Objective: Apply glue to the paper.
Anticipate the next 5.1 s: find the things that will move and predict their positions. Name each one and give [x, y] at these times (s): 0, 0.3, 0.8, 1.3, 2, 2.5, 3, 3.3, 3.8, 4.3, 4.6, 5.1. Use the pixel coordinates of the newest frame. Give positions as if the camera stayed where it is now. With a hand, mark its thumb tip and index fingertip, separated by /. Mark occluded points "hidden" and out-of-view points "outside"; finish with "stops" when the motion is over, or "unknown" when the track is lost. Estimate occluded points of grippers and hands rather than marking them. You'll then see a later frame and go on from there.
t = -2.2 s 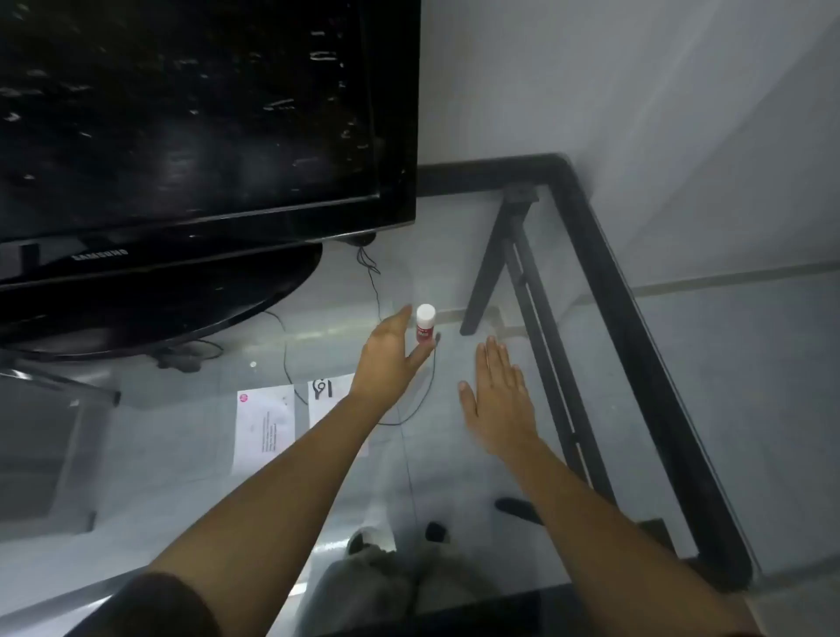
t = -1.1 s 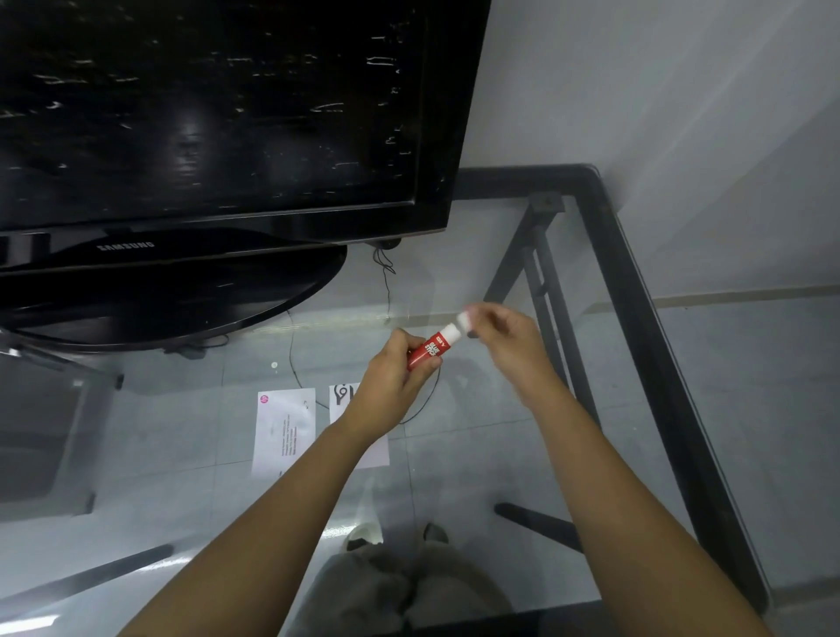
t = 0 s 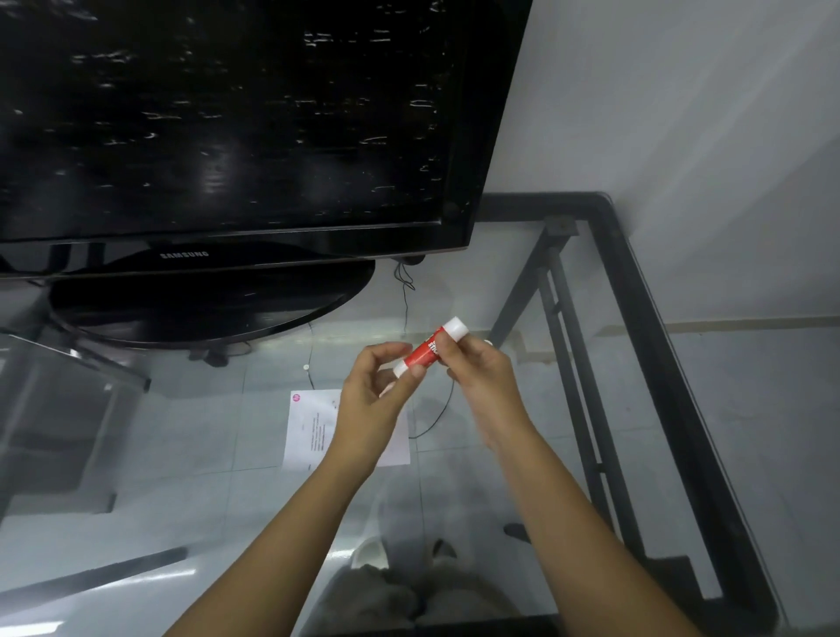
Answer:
red and white glue stick: [428, 351] [432, 352] [424, 347] [417, 341] [392, 337] [342, 345] [361, 421] [369, 442] [369, 387] [378, 393] [381, 440] [385, 414]
left hand: [417, 362]/[409, 347] [397, 351]/[417, 363] [386, 351]/[395, 359] [397, 381]/[380, 349] [375, 371]/[362, 345] [322, 375]/[315, 354] [356, 403]/[359, 413] [385, 463]/[383, 444] [383, 403]/[382, 388] [391, 410]/[390, 394] [393, 464]/[395, 444] [398, 443]/[397, 425]
right hand: [436, 334]/[427, 338] [440, 332]/[434, 343] [431, 325]/[427, 336] [425, 320]/[419, 328] [395, 318]/[393, 322] [395, 447]/[404, 392] [412, 461]/[418, 399] stops

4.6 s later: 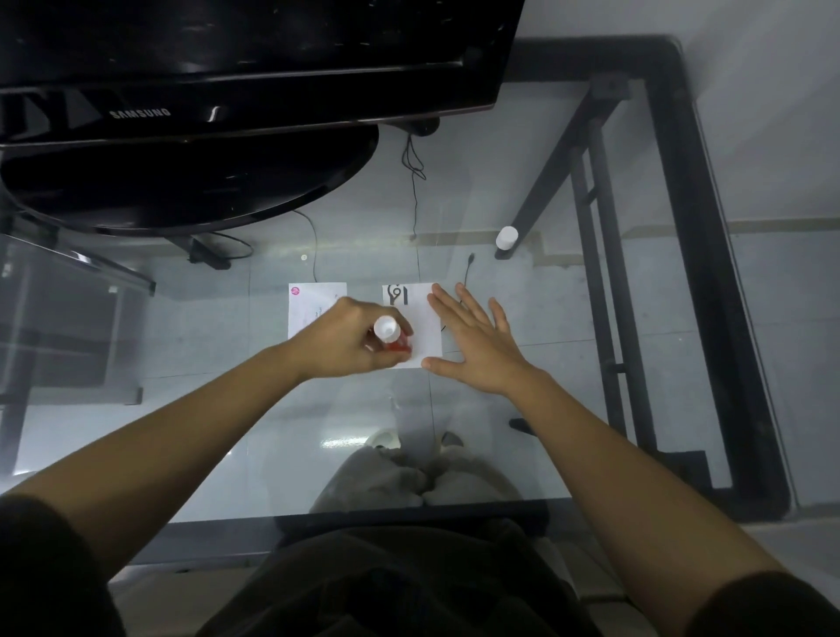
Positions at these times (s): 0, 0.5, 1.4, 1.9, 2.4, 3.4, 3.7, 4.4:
red and white glue stick: [390, 334] [394, 307] [401, 312] [413, 326] [411, 299] [403, 277] [399, 284] [455, 210]
left hand: [403, 358]/[405, 339] [409, 338]/[408, 319] [418, 335]/[417, 315] [428, 342]/[427, 322] [430, 319]/[428, 299] [419, 299]/[417, 283] [413, 299]/[411, 284] [456, 240]/[451, 206]
right hand: [423, 359]/[432, 291] [422, 358]/[432, 291] [422, 358]/[433, 290] [422, 358]/[452, 281] stops

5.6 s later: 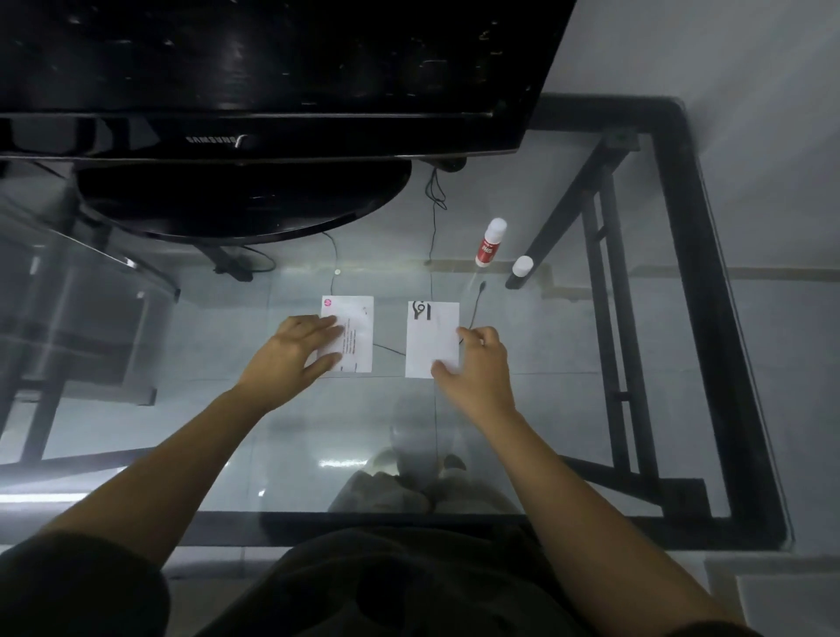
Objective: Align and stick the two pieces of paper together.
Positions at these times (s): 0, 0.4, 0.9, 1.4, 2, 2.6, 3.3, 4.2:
white paper with black handwritten mark: [432, 339] [439, 340] [510, 346] [520, 348] [542, 338] [474, 326] [455, 346] [451, 337]
white printed paper with pink logo: [348, 334] [366, 336] [441, 341] [452, 343] [453, 357] [453, 357] hidden hidden
left hand: [332, 359]/[334, 330] [355, 358]/[354, 331] [432, 360]/[429, 331] [440, 359]/[437, 330] [426, 329]/[420, 310] [442, 295]/[457, 321] [423, 325]/[421, 318] [421, 320]/[418, 316]
right hand: [437, 359]/[463, 325] [440, 360]/[474, 313] [504, 364]/[547, 313] [519, 365]/[562, 321] [538, 356]/[555, 341] [472, 363]/[478, 337] [474, 316]/[478, 312] [471, 312]/[475, 315]

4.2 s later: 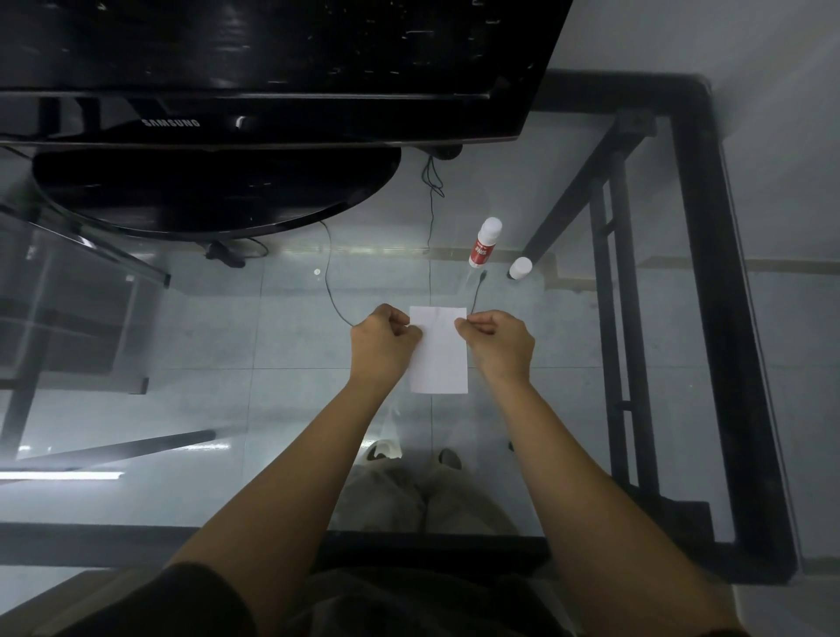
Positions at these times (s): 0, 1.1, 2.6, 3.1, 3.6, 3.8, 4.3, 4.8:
left hand: [408, 325]/[405, 321] [408, 322]/[405, 326] [436, 343]/[436, 302] [417, 338]/[411, 294] [399, 404]/[420, 365] [399, 415]/[418, 385] [424, 357]/[415, 311] [422, 357]/[413, 311]
right hand: [462, 318]/[467, 320] [458, 319]/[473, 306] [455, 349]/[459, 307] [456, 349]/[457, 308] [454, 351]/[456, 309] [455, 351]/[457, 307] [455, 350]/[460, 306] [442, 402]/[448, 353]

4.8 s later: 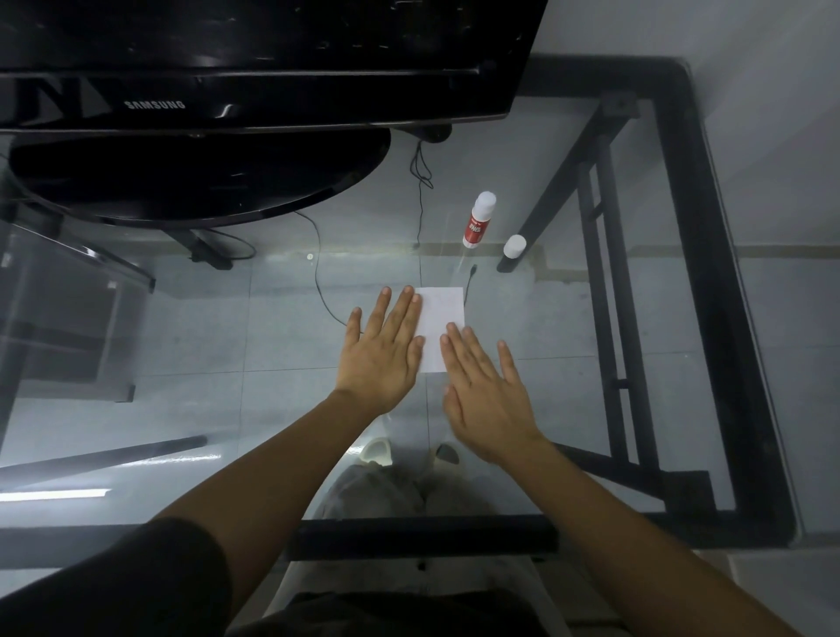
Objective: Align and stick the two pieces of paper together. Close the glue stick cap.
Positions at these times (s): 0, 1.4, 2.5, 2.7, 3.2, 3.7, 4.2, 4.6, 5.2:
left hand: [420, 336]/[410, 291] [420, 336]/[410, 291] [418, 335]/[410, 292] [419, 336]/[410, 292] [410, 324]/[414, 293] [418, 361]/[414, 290] [423, 357]/[413, 291] [410, 328]/[403, 283] [483, 236]/[464, 211]
right hand: [442, 381]/[446, 331] [441, 359]/[453, 312] [440, 329]/[451, 284] [446, 326]/[462, 282] [456, 313]/[457, 281] [441, 354]/[456, 283] [443, 358]/[457, 294] [454, 345]/[474, 285] [502, 320]/[530, 283]

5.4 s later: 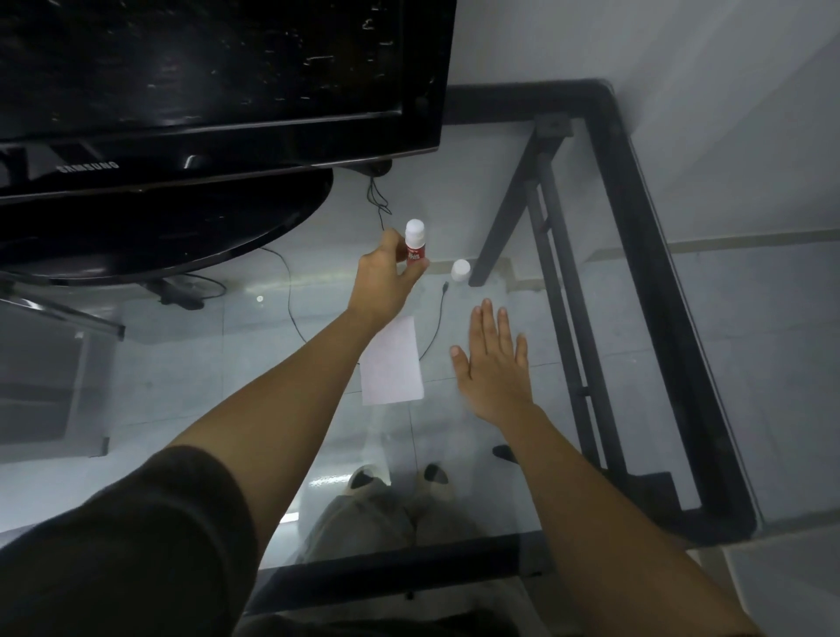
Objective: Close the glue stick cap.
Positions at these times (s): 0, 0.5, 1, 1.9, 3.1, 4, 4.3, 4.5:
red and white glue stick: [415, 246] [375, 259] [375, 232] [373, 221] [365, 199] [361, 209] [364, 220] [362, 224]
white glue stick cap: [461, 271] [461, 271] [461, 271] [461, 271] [461, 271] [460, 271] [460, 276] [437, 208]
left hand: [426, 260]/[408, 249] [359, 274]/[344, 262] [354, 263]/[341, 263] [328, 218]/[360, 258] [310, 196]/[341, 266] [359, 246]/[336, 208] [363, 257]/[340, 219] [360, 255]/[338, 222]
right hand: [455, 344]/[479, 304] [438, 297]/[442, 291] [391, 210]/[382, 222] [396, 191]/[390, 187] [388, 177]/[382, 187] [461, 277]/[464, 248] [460, 269]/[464, 258] [434, 218]/[438, 205]

